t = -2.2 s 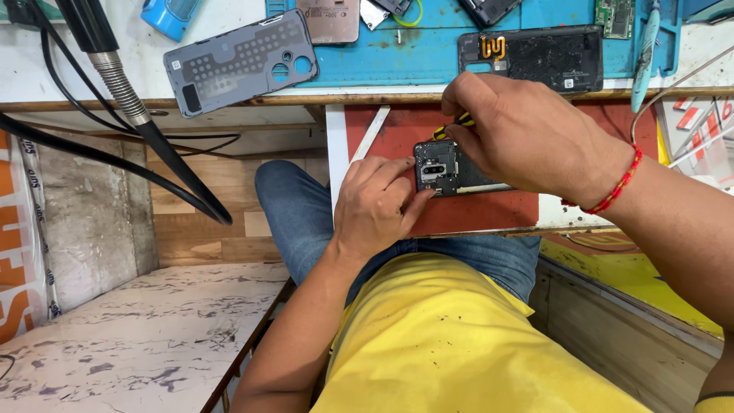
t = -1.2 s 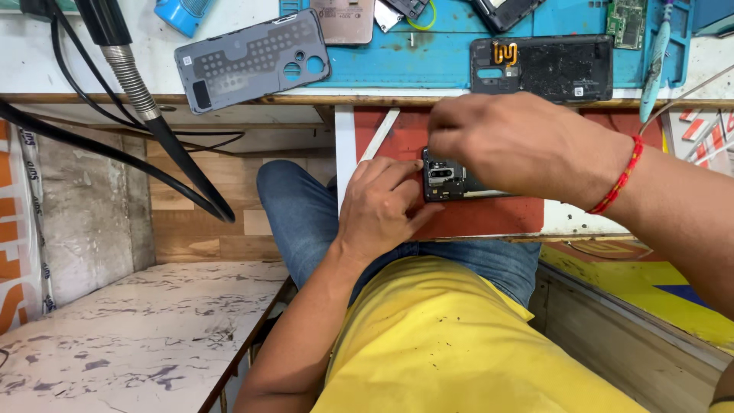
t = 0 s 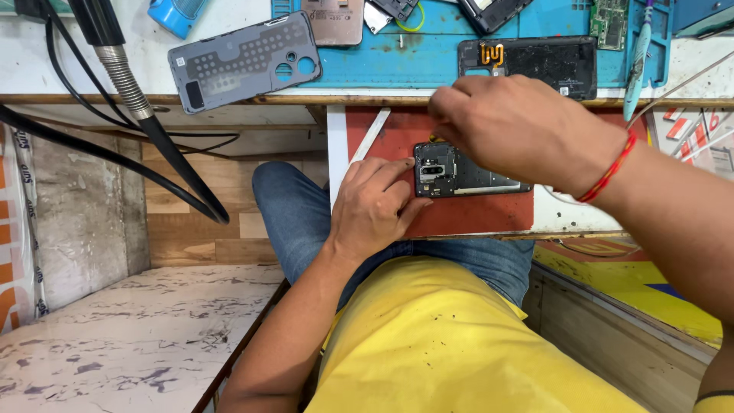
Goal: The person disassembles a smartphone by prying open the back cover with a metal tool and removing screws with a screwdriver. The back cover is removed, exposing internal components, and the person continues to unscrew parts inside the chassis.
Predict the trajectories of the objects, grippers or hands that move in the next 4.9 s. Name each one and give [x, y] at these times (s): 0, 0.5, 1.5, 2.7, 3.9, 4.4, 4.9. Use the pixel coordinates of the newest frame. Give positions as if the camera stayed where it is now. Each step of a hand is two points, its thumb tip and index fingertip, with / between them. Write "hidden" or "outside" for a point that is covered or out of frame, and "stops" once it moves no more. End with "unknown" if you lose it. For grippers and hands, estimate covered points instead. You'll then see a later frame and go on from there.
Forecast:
yellow and black screwdriver: [436, 137] [466, 126] [495, 199] [459, 183] hidden [434, 173] [464, 174]
right hand: [438, 145]/[437, 122] [463, 137]/[463, 123] [507, 216]/[511, 206] [466, 197]/[472, 182] [449, 206]/[439, 178] [450, 187]/[443, 166] [478, 184]/[483, 173]

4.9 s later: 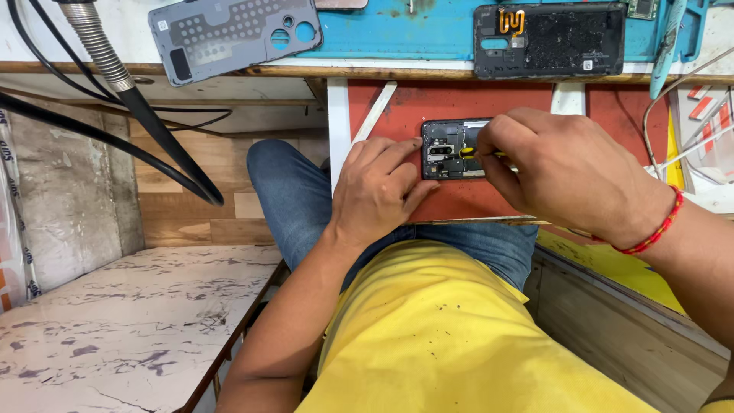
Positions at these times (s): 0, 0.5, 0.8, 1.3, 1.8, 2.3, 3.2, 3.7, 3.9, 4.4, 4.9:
yellow and black screwdriver: [476, 153] [473, 158] [467, 153] [464, 157] [460, 163] [457, 168] hidden hidden hidden [469, 171] [613, 160]
right hand: [490, 164]/[497, 152] [492, 182]/[491, 166] [494, 176]/[492, 144] [484, 169]/[489, 135] [490, 164]/[494, 146] [477, 183]/[479, 173] [452, 189]/[455, 168] [449, 190]/[447, 171] [442, 198]/[441, 171] [497, 194]/[492, 181] [579, 173]/[599, 167]

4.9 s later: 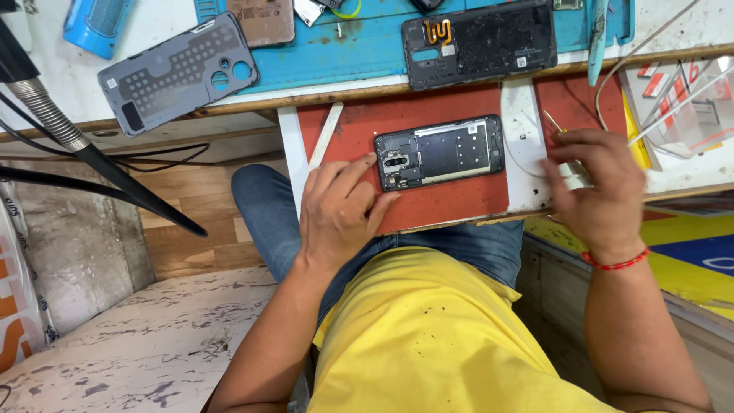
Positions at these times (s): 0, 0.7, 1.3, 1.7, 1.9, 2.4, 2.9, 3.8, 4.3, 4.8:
black smartphone with exposed internals: [439, 153] [441, 172] [438, 166] [437, 166] [436, 171] [542, 131] [640, 102] [546, 121] [432, 162] [449, 178]
yellow and black screwdriver: [570, 145] hidden hidden [564, 174] stops
left hand: [394, 198]/[365, 203] [394, 192]/[379, 191] [344, 147]/[381, 125] [371, 131]/[401, 103] [374, 133]/[406, 108] [376, 119]/[412, 101] outside [479, 165]/[471, 131] [423, 172]/[434, 145] [431, 189]/[443, 166]
right hand: [540, 162]/[557, 153] [468, 188]/[459, 136] [483, 179]/[480, 157] [475, 188]/[455, 178] [471, 192]/[454, 182] [538, 163]/[551, 131] [584, 153]/[607, 116] [525, 164]/[518, 133] [483, 180]/[498, 140] [460, 141]/[473, 120]

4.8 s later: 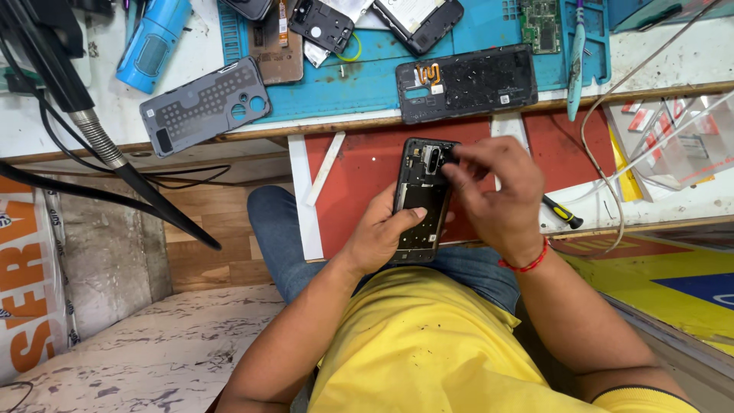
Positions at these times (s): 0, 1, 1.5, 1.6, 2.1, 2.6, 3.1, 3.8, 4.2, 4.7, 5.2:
black smartphone with exposed internals: [423, 201] [420, 204] [420, 202] [422, 203] [418, 202] [416, 201] [405, 195] [406, 196] [406, 195] [404, 196] [398, 183]
yellow and black screwdriver: [556, 209] [556, 209] [556, 209] [539, 196] [555, 183] [566, 183] [535, 179] [537, 178] [539, 175] [536, 178] [508, 172]
left hand: [421, 211]/[434, 189] [414, 215]/[439, 194] [413, 214]/[438, 194] [414, 214]/[437, 192] [412, 214]/[434, 191] [410, 209]/[434, 190] [361, 170]/[428, 175] [362, 170]/[429, 177] [363, 172]/[428, 176] [358, 175]/[426, 177] [355, 190]/[399, 141]
right hand: [446, 167]/[456, 148] [500, 95]/[488, 85] [521, 185]/[533, 171] [530, 204]/[540, 185] [555, 191]/[559, 182] [562, 181]/[581, 179] [539, 182]/[556, 179] [535, 177]/[552, 179] [538, 172]/[555, 181] [541, 173]/[556, 181] [525, 206]/[520, 193]

